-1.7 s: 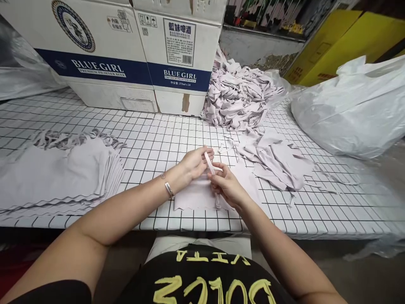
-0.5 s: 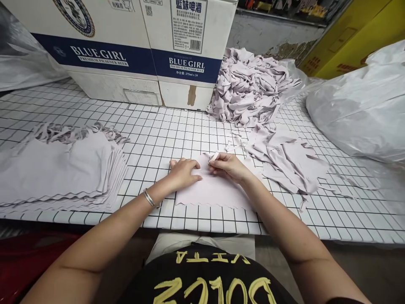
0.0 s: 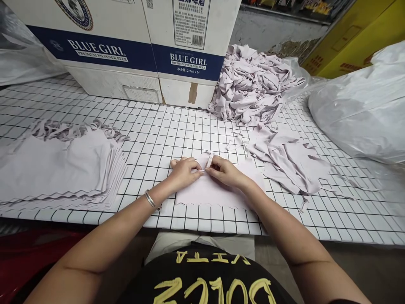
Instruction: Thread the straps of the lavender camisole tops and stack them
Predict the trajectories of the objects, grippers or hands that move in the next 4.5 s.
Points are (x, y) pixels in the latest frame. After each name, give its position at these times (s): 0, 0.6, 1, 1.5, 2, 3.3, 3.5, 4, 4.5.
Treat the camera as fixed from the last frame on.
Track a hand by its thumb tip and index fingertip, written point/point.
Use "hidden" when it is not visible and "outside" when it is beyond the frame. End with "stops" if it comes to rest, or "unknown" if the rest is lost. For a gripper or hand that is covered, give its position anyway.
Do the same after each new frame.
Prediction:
lavender camisole top: (216, 187) (216, 187) (216, 189) (221, 186) (221, 185) (208, 200) (209, 201) (209, 205) (209, 207)
left hand: (204, 172)/(201, 174) (204, 172)/(201, 175) (203, 172)/(200, 176) (200, 200)/(207, 182) (185, 186)/(179, 190) (263, 219)/(268, 211) (240, 169)/(260, 183) (257, 173)/(265, 174) (229, 194)/(222, 188)
right hand: (207, 169)/(214, 171) (207, 170)/(214, 172) (204, 171)/(210, 173) (199, 139)/(202, 141) (258, 198)/(264, 191) (262, 109)/(254, 120) (293, 222)/(269, 197) (253, 223)/(245, 221) (260, 174)/(255, 172)

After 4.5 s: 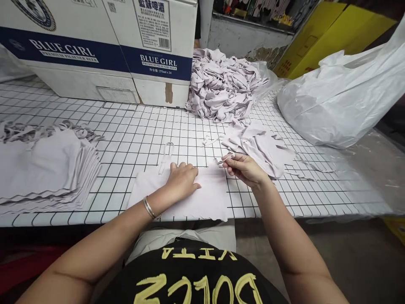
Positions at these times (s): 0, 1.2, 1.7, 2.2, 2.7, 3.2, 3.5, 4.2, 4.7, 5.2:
lavender camisole top: (182, 196) (175, 198) (175, 199) (174, 199) (173, 194) (180, 195) (182, 198) (191, 198) (171, 225) hidden
left hand: (202, 183)/(197, 178) (198, 183)/(194, 185) (197, 182)/(193, 185) (196, 183)/(193, 185) (193, 200)/(195, 182) (146, 196)/(137, 192) (144, 194)/(136, 197) (151, 197)/(139, 185) (116, 192)/(104, 190) outside
right hand: (225, 160)/(223, 160) (196, 179)/(200, 174) (197, 180)/(200, 176) (196, 180)/(200, 171) (200, 172)/(205, 165) (220, 168)/(229, 172) (219, 198)/(226, 202) (233, 196)/(237, 199) (227, 187)/(234, 186) (53, 72)/(49, 66)

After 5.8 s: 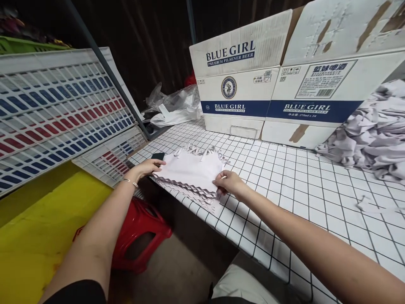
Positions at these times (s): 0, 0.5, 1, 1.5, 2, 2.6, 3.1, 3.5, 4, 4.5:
lavender camisole top: (189, 170) (189, 167) (247, 189) stops
lavender camisole top: outside outside outside outside outside (339, 230) outside outside outside outside
left hand: (163, 170)/(165, 165) (180, 143)/(180, 135) (268, 155)/(268, 145) outside outside (345, 203)/(340, 195) outside (379, 148)/(362, 141) outside unknown
right hand: (214, 182)/(218, 180) (206, 199)/(203, 187) (322, 242)/(316, 230) unknown

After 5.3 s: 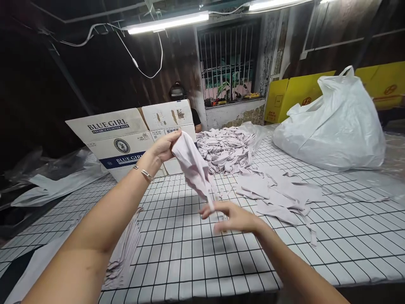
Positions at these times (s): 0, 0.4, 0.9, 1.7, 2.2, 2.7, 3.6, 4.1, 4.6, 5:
lavender camisole top: (193, 166) (203, 176) (201, 182) (212, 228) (212, 245) (206, 250) (201, 249) (196, 243) (196, 249) (203, 253)
left hand: (187, 132)/(184, 135) (208, 149)/(209, 150) (172, 146)/(171, 147) (168, 258)/(182, 258) (171, 276)/(174, 271) (163, 271)/(160, 278) (193, 271)/(192, 240) (178, 238)/(190, 235) (181, 220)/(185, 214) (190, 238)/(188, 232)
right hand: (218, 206)/(217, 204) (215, 157)/(207, 143) (229, 185)/(228, 184) (261, 245)/(250, 243) (264, 262)/(256, 254) (256, 278)/(247, 259) (174, 206)/(176, 203) (170, 186)/(169, 188) (183, 248)/(184, 245) (194, 211)/(195, 209)

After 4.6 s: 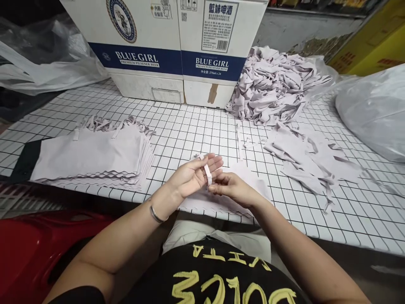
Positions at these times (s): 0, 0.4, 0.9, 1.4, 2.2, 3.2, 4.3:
left hand: (208, 159)/(214, 155) (209, 176)/(206, 169) (215, 177)/(212, 178) (213, 176)/(211, 179) (212, 176)/(210, 180) (243, 230)/(256, 205) (249, 154)/(261, 158)
right hand: (209, 187)/(207, 182) (222, 154)/(222, 152) (218, 166)/(221, 166) (218, 172)/(223, 175) (209, 171)/(213, 169) (242, 158)/(249, 163) (271, 175)/(270, 165)

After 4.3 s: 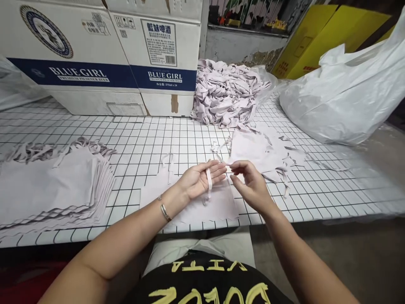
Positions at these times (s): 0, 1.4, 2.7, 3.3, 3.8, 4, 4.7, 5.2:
left hand: (210, 160)/(220, 162) (208, 174)/(210, 176) (205, 187)/(201, 182) (206, 186)/(203, 189) stops
right hand: (228, 177)/(226, 168) (213, 169)/(214, 166) (211, 173)/(215, 165) (210, 183)/(210, 179) (210, 183)/(209, 181) (211, 183)/(211, 181) stops

